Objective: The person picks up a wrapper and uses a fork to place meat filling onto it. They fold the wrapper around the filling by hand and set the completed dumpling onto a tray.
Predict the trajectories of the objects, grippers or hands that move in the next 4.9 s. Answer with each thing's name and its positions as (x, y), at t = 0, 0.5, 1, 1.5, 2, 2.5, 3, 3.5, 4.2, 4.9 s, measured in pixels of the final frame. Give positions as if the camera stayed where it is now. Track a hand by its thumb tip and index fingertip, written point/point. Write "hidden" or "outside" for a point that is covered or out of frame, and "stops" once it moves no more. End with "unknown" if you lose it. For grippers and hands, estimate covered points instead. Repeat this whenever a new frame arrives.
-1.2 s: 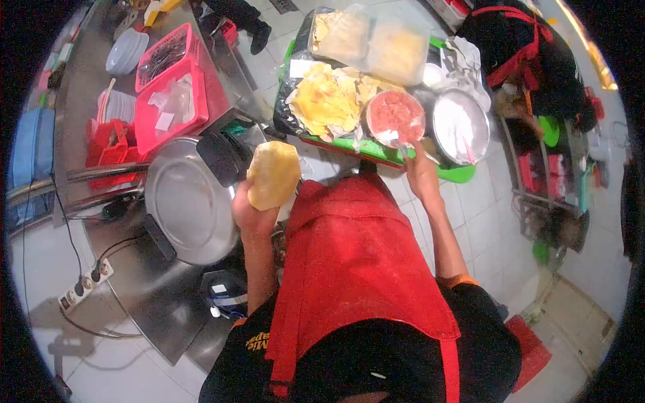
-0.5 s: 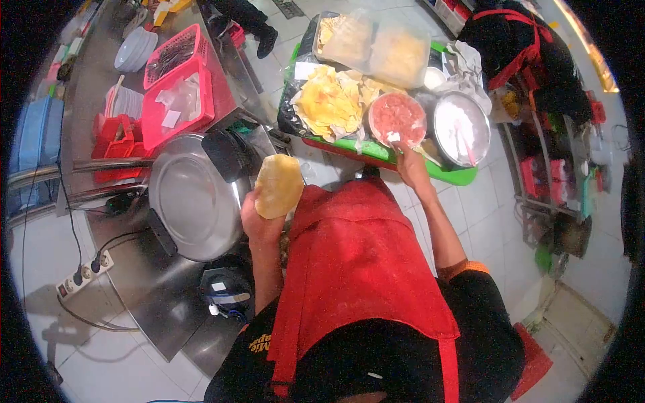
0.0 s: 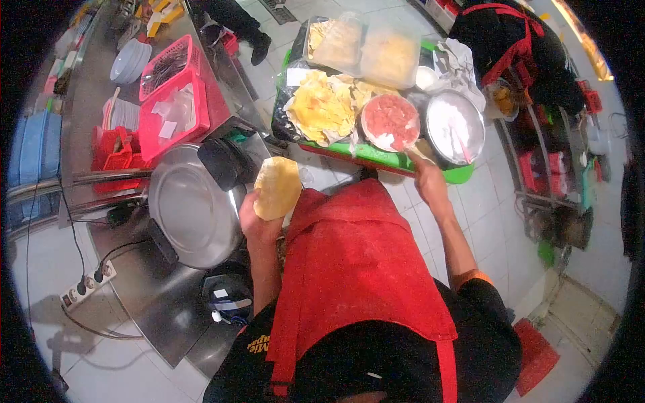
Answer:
yellow dumpling wrapper: (276, 187) (269, 189) (273, 184) (267, 191) (269, 190) (270, 190) (275, 186) (294, 174) (313, 169) (322, 175)
metal fork: (411, 149) (411, 150) (390, 143) (387, 140) (388, 141) (388, 140) (388, 140) (399, 141) (347, 153) hidden
left hand: (254, 189)/(270, 174) (247, 192)/(261, 177) (248, 186)/(266, 172) (244, 194)/(259, 180) (247, 192)/(262, 179) (248, 192)/(264, 178) (253, 188)/(270, 175) (267, 174)/(288, 160) (285, 163)/(315, 148) (302, 172)/(329, 140)
right hand: (421, 168)/(412, 150) (417, 170)/(413, 153) (387, 154)/(386, 141) (384, 149)/(380, 137) (389, 153)/(385, 141) (385, 150)/(380, 136) (388, 150)/(384, 140) (409, 156)/(401, 140) (371, 165)/(365, 160) (375, 188)/(364, 162)

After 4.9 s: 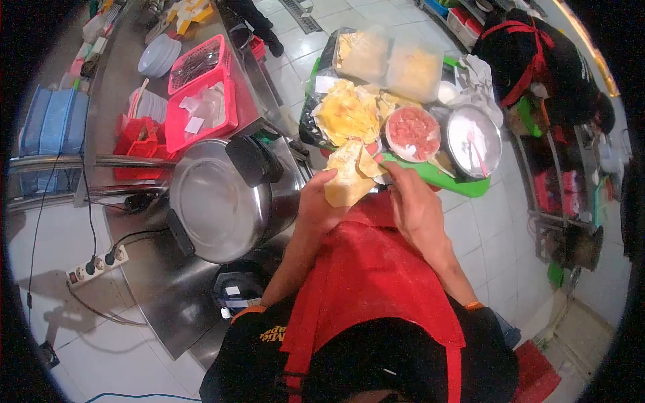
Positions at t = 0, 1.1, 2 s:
yellow dumpling wrapper: (352, 173) (333, 174) hidden
left hand: (334, 168)/(359, 142) (340, 171)/(337, 159) (332, 114)/(316, 101)
right hand: (400, 190)/(392, 163) (426, 154)/(425, 154) (442, 180)/(441, 172)

